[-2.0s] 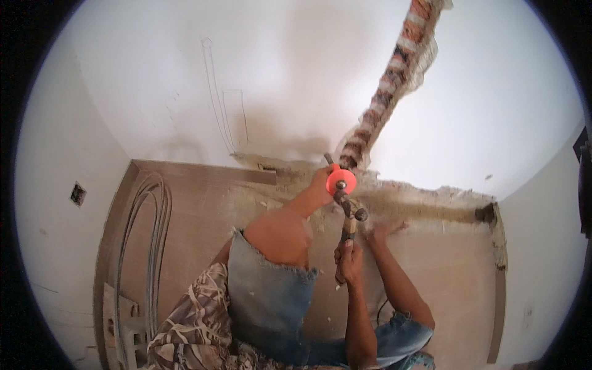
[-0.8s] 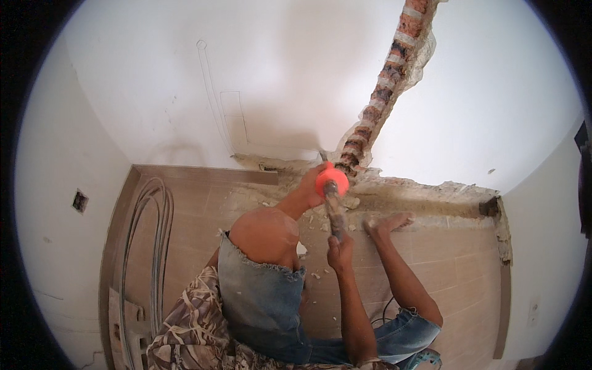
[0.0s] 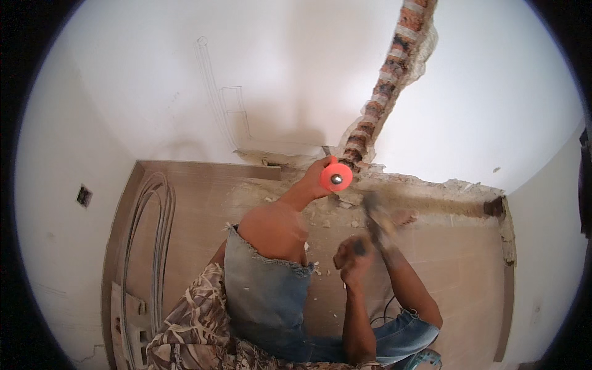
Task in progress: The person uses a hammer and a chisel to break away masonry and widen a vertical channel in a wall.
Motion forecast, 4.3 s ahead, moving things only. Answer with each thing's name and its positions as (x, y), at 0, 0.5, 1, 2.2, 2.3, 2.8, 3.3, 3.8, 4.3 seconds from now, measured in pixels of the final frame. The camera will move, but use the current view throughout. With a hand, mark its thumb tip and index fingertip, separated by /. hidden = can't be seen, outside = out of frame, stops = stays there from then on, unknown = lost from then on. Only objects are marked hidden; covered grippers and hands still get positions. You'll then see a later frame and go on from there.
chisel with orange hand guard: (335, 172) (336, 169) (337, 174) (326, 178) (325, 179) (327, 176) (325, 179) (325, 178) (328, 175)
ball-peen hammer with wooden handle: (372, 239) (358, 231) (346, 227) (363, 236) (361, 236) (369, 244) (370, 309) (379, 295) (338, 225)
left hand: (338, 165)/(339, 172) (335, 154)/(339, 159) (335, 164)/(340, 169) (321, 164)/(331, 167) (321, 164)/(331, 167) (323, 162)/(331, 165) (322, 164)/(330, 168) (322, 162)/(331, 166) (326, 160)/(333, 166)
right hand: (348, 255)/(348, 248) (350, 243)/(342, 246) (344, 235)/(338, 244) (350, 248)/(347, 242) (347, 248)/(346, 242) (348, 254)/(349, 241) (348, 294)/(354, 267) (360, 303)/(356, 264) (331, 238)/(332, 234)

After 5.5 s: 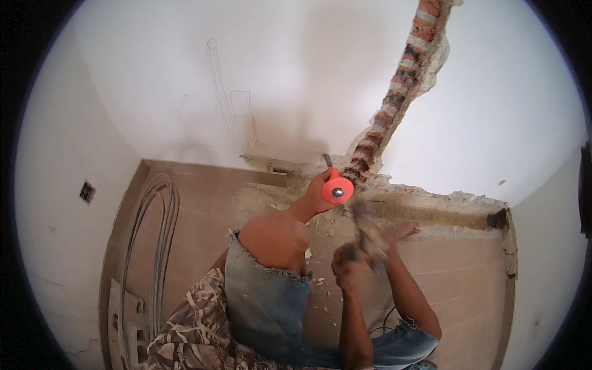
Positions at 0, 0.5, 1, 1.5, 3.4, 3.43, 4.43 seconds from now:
chisel with orange hand guard: (336, 184) (335, 191) (354, 198) (360, 182) (349, 190) (351, 190) (353, 184)
ball-peen hammer with wooden handle: (363, 248) (353, 234) (392, 256) (371, 229) (407, 272) (410, 282) (378, 241)
left hand: (333, 170)/(339, 174) (335, 180)/(338, 187) (355, 183)/(356, 190) (360, 168)/(363, 174) (347, 173)/(350, 179) (347, 173)/(350, 179) (351, 170)/(356, 174)
right hand: (336, 258)/(340, 255) (352, 246)/(345, 257) (386, 265)/(374, 255) (358, 242)/(353, 246) (401, 284)/(388, 267) (400, 290)/(387, 270) (377, 252)/(366, 253)

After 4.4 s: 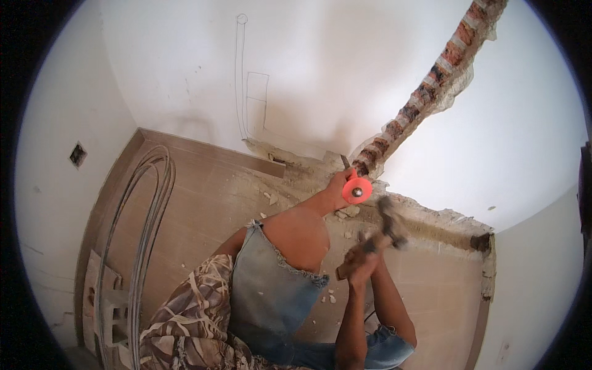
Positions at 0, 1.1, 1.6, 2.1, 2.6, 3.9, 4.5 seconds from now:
chisel with orange hand guard: (355, 185) (368, 179) (365, 202) (377, 189) (367, 184) (362, 182) (366, 192)
ball-peen hammer with wooden handle: (373, 244) (367, 227) (383, 258) (384, 255) (409, 315) (381, 239) (371, 240)
left hand: (356, 171)/(360, 176) (366, 168)/(371, 171) (365, 186)/(363, 194) (375, 173)/(379, 179) (367, 170)/(366, 175) (363, 167)/(364, 172) (364, 178)/(365, 183)
right hand: (370, 255)/(359, 254) (403, 296)/(393, 277) (382, 268)/(367, 263) (356, 248)/(367, 250) (387, 292)/(383, 270) (378, 250)/(366, 241) (370, 255)/(355, 258)

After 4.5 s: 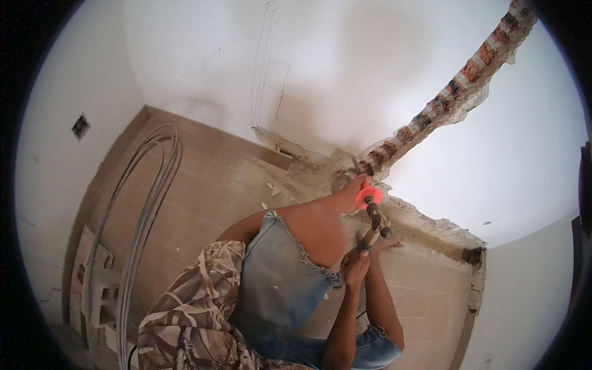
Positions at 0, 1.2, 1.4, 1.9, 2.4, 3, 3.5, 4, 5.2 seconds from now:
chisel with orange hand guard: (366, 191) (369, 172) (370, 171) (367, 172) (366, 172) (348, 215) (314, 234) (310, 248) (303, 244)
ball-peen hammer with wooden handle: (369, 239) (467, 296) (372, 213) (459, 287) (437, 261) (356, 269) (316, 290) (314, 295) (311, 287)
left hand: (365, 178)/(366, 183) (362, 159)/(366, 164) (368, 160)/(373, 165) (362, 159)/(364, 167) (359, 160)/(362, 164) (353, 203)/(352, 208) (316, 219)/(318, 225) (318, 246)/(315, 247) (308, 253)/(307, 251)
right hand: (367, 252)/(352, 255) (461, 329)/(462, 282) (394, 255)/(382, 237) (459, 315)/(472, 268) (427, 279)/(418, 239) (360, 269)/(346, 276) (307, 291)/(309, 293) (310, 286)/(310, 290) (307, 283)/(303, 285)

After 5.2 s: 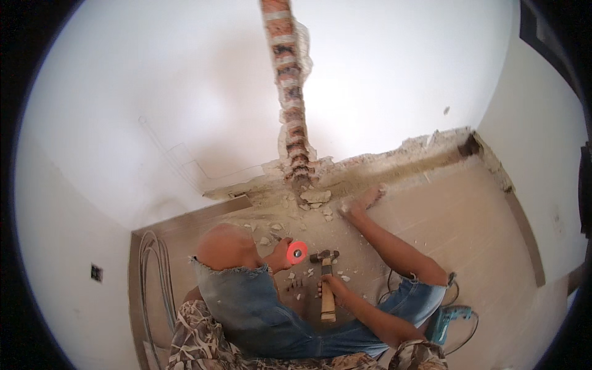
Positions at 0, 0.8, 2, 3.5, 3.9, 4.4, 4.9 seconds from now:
chisel with orange hand guard: (295, 251) (278, 264) (271, 197) (267, 191) (268, 191) (271, 183) (274, 180)
ball-peen hammer with wooden handle: (327, 280) (330, 280) (328, 243) (339, 265) (338, 283) (336, 270) (332, 227)
left hand: (303, 255)/(304, 254) (275, 251)/(279, 252) (266, 184)/(272, 188) (264, 179)/(267, 183) (265, 180)/(264, 185) (265, 172)/(267, 175) (266, 168)/(270, 171)
right hand: (322, 279)/(320, 282) (326, 278)/(327, 280) (325, 257)/(319, 260) (325, 288)/(316, 253) (299, 260)/(307, 250) (312, 279)/(304, 251) (317, 240)/(312, 234)

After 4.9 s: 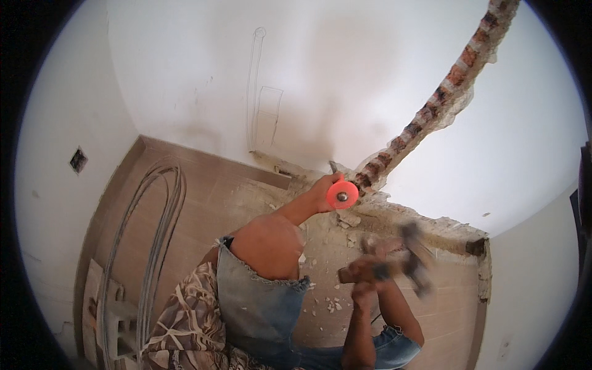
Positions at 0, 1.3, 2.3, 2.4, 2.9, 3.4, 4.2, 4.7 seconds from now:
chisel with orange hand guard: (340, 189) (353, 188) (362, 181) (360, 177) (362, 178) (356, 180) stops
ball-peen hammer with wooden handle: (385, 270) (452, 291) (372, 224) (384, 227) (377, 221) (465, 291) (417, 267) (477, 284)
left hand: (340, 173)/(343, 179) (350, 177)/(350, 179) (355, 167)/(360, 169) (356, 165)/(360, 167) (355, 165)/(360, 168) (350, 171)/(352, 174) (351, 166)/(355, 167) (345, 166)/(351, 167)
right hand: (370, 276)/(358, 264) (440, 282)/(435, 264) (367, 243)/(358, 245) (378, 243)/(365, 243) (362, 243)/(362, 243) (462, 323)/(461, 282) (398, 272)/(388, 242) (479, 320)/(480, 271)

